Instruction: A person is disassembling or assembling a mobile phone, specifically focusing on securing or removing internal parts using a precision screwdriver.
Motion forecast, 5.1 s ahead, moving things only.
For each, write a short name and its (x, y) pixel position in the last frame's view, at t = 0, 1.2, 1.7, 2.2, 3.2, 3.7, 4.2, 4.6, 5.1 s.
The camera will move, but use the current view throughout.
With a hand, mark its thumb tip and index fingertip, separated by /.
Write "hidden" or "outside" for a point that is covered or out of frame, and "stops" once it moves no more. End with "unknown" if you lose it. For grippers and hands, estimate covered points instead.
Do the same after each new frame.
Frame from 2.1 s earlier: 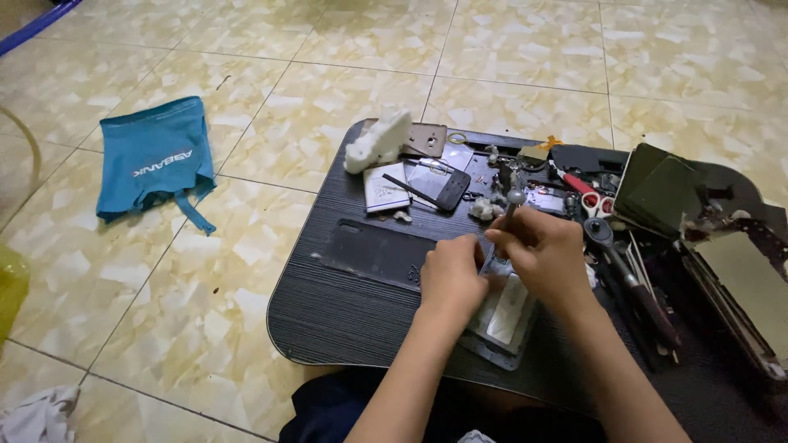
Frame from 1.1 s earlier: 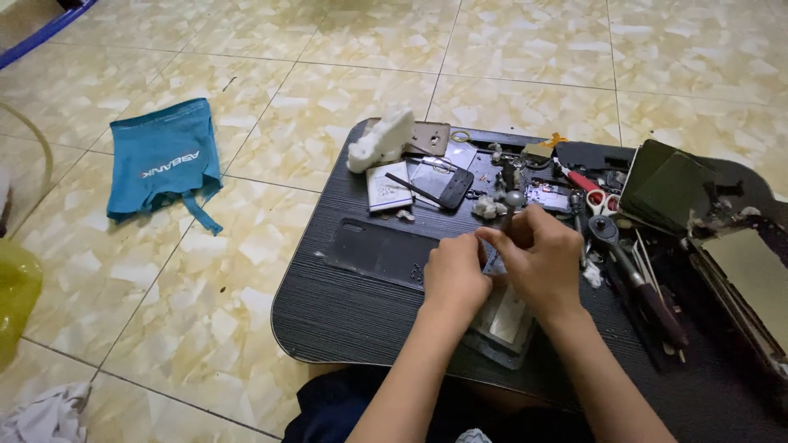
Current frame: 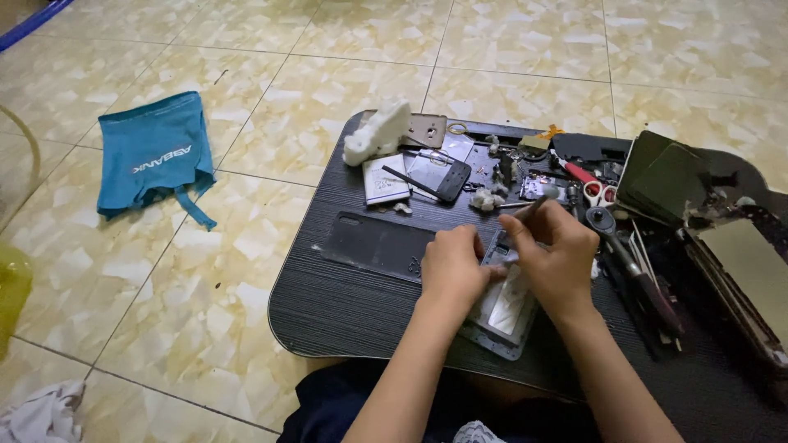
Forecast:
gray opened phone body with white patch: (506, 299) (507, 301) (510, 301) (510, 299) (510, 304) (517, 299) (525, 280) (498, 220) (501, 207)
silver precision screwdriver: (533, 212) (522, 215) (526, 214) (521, 206) (520, 215) (563, 222) (592, 235) (586, 228) (547, 237)
left hand: (500, 275)/(480, 263) (498, 275)/(480, 264) (490, 275)/(481, 264) (496, 274)/(483, 264) (495, 277)/(480, 267) (526, 271)/(484, 255) (543, 300)/(487, 255) (521, 203)/(519, 211) (534, 197)/(498, 196)
right hand: (500, 217)/(516, 223) (498, 223)/(505, 223) (499, 228)/(513, 228) (510, 225)/(505, 218) (502, 212)/(517, 227) (564, 200)/(554, 224) (590, 214)/(586, 234) (574, 222)/(571, 235) (537, 250)/(560, 246)

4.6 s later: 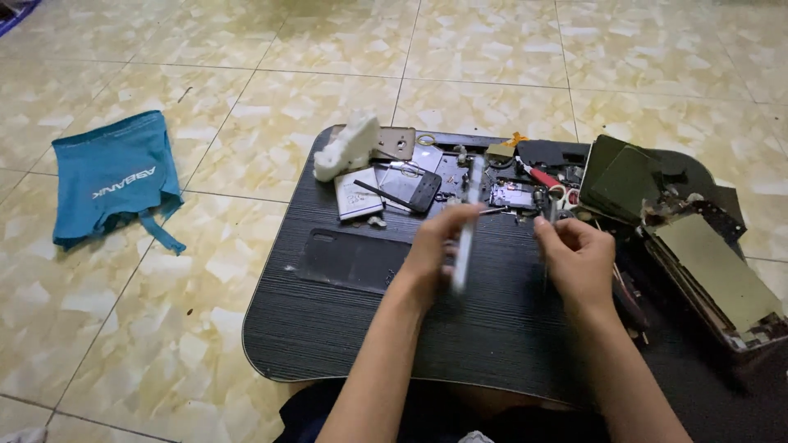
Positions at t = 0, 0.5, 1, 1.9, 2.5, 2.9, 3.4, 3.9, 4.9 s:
gray opened phone body with white patch: (467, 225) (469, 213) (474, 244) (487, 261) (493, 267) (495, 267) (524, 275) (502, 302) (459, 286)
silver precision screwdriver: (550, 228) (515, 238) hidden hidden hidden hidden hidden hidden (526, 252)
left hand: (486, 208)/(487, 215) (498, 201)/(465, 201) (478, 198)/(443, 203) (457, 200)/(458, 201) (444, 195)/(457, 208) (445, 198)/(463, 208) (374, 204)/(382, 207) (376, 257)/(381, 267) (510, 315)/(431, 272)
right hand: (539, 223)/(538, 235) (507, 251)/(528, 246) (502, 186)/(495, 196) (508, 217)/(499, 201) (521, 223)/(511, 207) (521, 226)/(512, 206) (548, 239)/(538, 222) (515, 272)/(519, 257) (524, 278)/(552, 287)

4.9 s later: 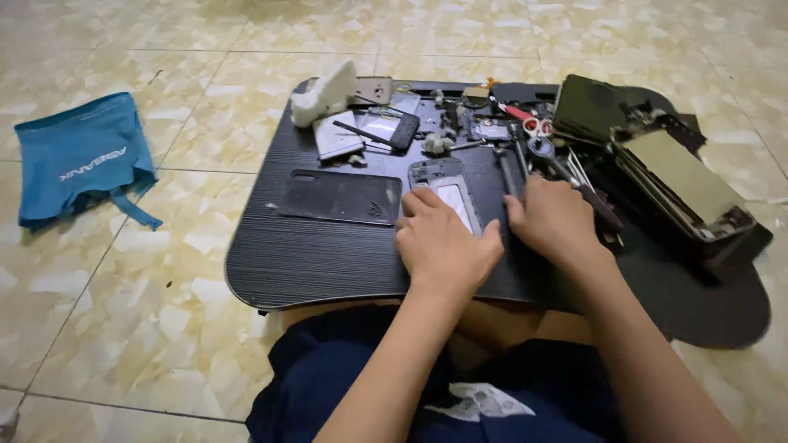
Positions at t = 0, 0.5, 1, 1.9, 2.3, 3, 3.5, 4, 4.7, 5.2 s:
gray opened phone body with white patch: (446, 203) (459, 200) (462, 148) (471, 144) (476, 182) (483, 185) (483, 187) (482, 188) (482, 192) (485, 193)
silver precision screwdriver: (508, 176) (549, 153) (579, 179) (577, 182) (571, 197) (574, 207) stops
left hand: (497, 223)/(418, 195) (492, 238)/(424, 188) (498, 201)/(428, 152) (529, 179)/(444, 151) (455, 201)/(458, 184) (453, 217)/(460, 193) stops
right hand: (509, 200)/(536, 209) (525, 170)/(527, 174) (536, 162)/(528, 146) (523, 171)/(519, 150) (517, 200)/(520, 175) (528, 205)/(527, 183) (529, 206)/(530, 187) (528, 207)/(529, 188) (530, 203)/(527, 188) (534, 197)/(526, 184)

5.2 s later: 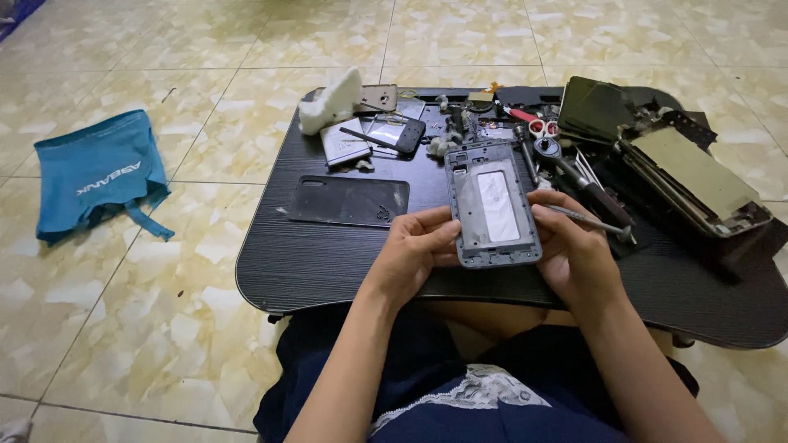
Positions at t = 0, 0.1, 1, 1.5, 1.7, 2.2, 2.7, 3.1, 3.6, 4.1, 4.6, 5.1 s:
gray opened phone body with white patch: (492, 204) (493, 204) (490, 201) (489, 199) (490, 199) (491, 198) (490, 207) (487, 202) (490, 199) (492, 204) (485, 216) (481, 219)
left hand: (456, 225)/(464, 207) (456, 226)/(464, 208) (456, 225)/(463, 206) (456, 226)/(463, 206) (457, 226)/(463, 205) (460, 225)/(464, 204) (466, 229)/(468, 209) (459, 225)/(462, 204) (461, 227)/(464, 204) (467, 227)/(469, 207) (448, 222)/(441, 217) (347, 223)/(372, 201)
right hand: (541, 208)/(533, 195) (542, 209)/(534, 196) (539, 210)/(535, 195) (541, 210)/(536, 193) (542, 210)/(537, 194) (541, 209)/(536, 192) (551, 204)/(559, 180) (552, 203)/(557, 177) (538, 206)/(548, 181) (534, 210)/(552, 186) (516, 215)/(539, 195) (515, 218)/(531, 197)

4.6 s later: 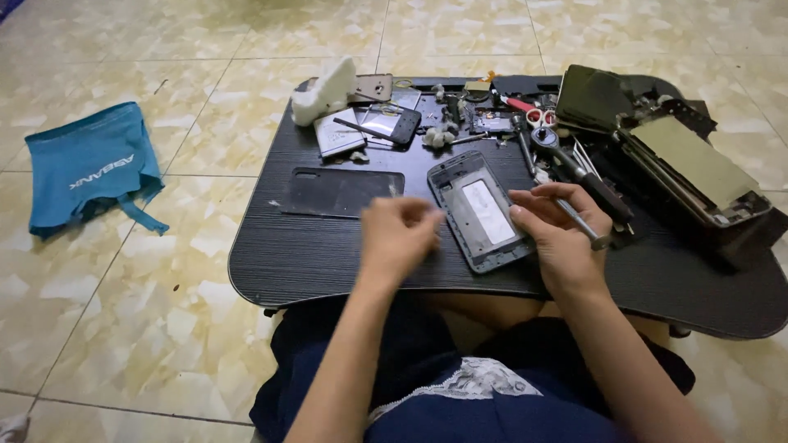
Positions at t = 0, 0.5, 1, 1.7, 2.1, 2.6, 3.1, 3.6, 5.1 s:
gray opened phone body with white patch: (480, 212) (477, 214) (477, 214) (477, 214) (476, 214) (470, 219) stops
silver precision screwdriver: (577, 220) (570, 222) (569, 222) (568, 220) (566, 222) (535, 234) (547, 228) (554, 224) (566, 222)
left hand: (443, 217)/(436, 213) (341, 219)/(366, 196) (345, 219)/(376, 203) (339, 219)/(367, 209) (343, 226)/(369, 205) (403, 219)/(421, 203) (406, 217)/(424, 207) (433, 236)/(439, 225) (459, 273)/(442, 252)
right hand: (512, 210)/(535, 189) (511, 214)/(527, 191) (511, 216)/(525, 193) (512, 214)/(525, 192) (510, 213)/(522, 194) (500, 220)/(507, 209) (534, 204)/(520, 193) (544, 202)/(529, 188) (551, 201)/(539, 186)

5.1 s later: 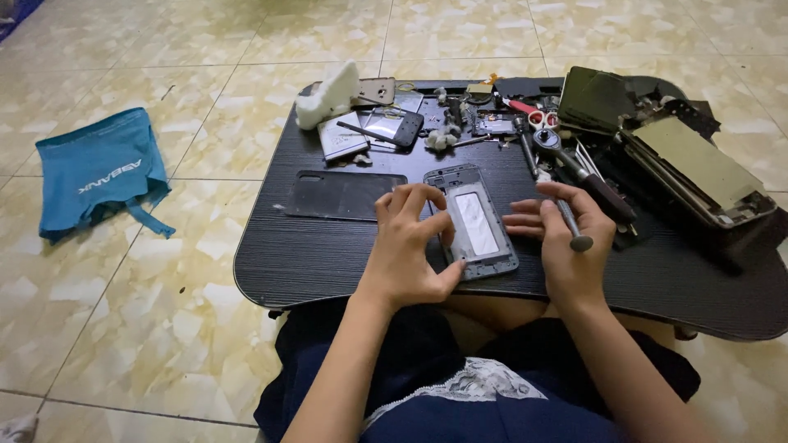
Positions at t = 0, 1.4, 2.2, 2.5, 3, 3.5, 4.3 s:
gray opened phone body with white patch: (472, 223) (470, 223) (470, 224) (470, 224) (470, 224) (467, 222) (477, 201)
silver precision screwdriver: (569, 220) (580, 222) (578, 223) (564, 222) (559, 224) (508, 241) (509, 244)
left hand: (462, 271)/(445, 251) (474, 273)/(450, 238) (475, 273)/(459, 226) (477, 275)/(465, 221) (477, 273)/(464, 216) (438, 242)/(442, 214) (446, 200)/(425, 182)
right hand: (554, 200)/(542, 185) (558, 200)/(559, 188) (552, 202)/(555, 187) (537, 202)/(537, 191) (536, 205)/(528, 196) (450, 251)/(499, 214) (459, 239)/(508, 219)

